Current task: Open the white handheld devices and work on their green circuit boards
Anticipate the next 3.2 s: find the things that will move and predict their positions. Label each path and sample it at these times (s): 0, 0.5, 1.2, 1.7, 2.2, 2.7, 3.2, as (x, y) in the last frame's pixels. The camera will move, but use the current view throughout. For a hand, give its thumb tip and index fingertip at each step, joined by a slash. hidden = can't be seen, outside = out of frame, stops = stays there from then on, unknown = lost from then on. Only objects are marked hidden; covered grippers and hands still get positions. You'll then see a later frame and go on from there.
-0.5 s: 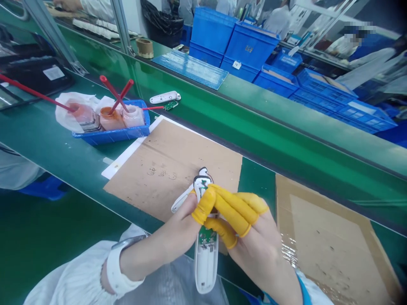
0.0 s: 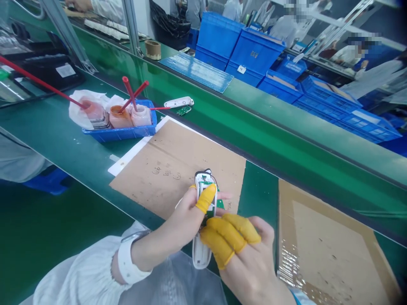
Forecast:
white handheld device with green circuit board: (204, 219) (204, 217) (205, 217) (216, 196) (242, 143) (258, 132) (275, 135)
white handheld device with green circuit board: (179, 103) (179, 103) (179, 103) (179, 103) (179, 103) (232, 111) (187, 160)
left hand: (217, 190)/(223, 192) (211, 188)/(215, 185) (208, 185)/(217, 186) (219, 191)/(229, 194) (217, 146)/(212, 139) (219, 123)/(215, 124) (177, 176)/(176, 167)
right hand: (226, 235)/(204, 238) (229, 236)/(213, 236) (225, 233)/(215, 230) (207, 213)/(201, 196) (234, 144)/(233, 148) (262, 132)/(264, 133) (234, 183)/(234, 194)

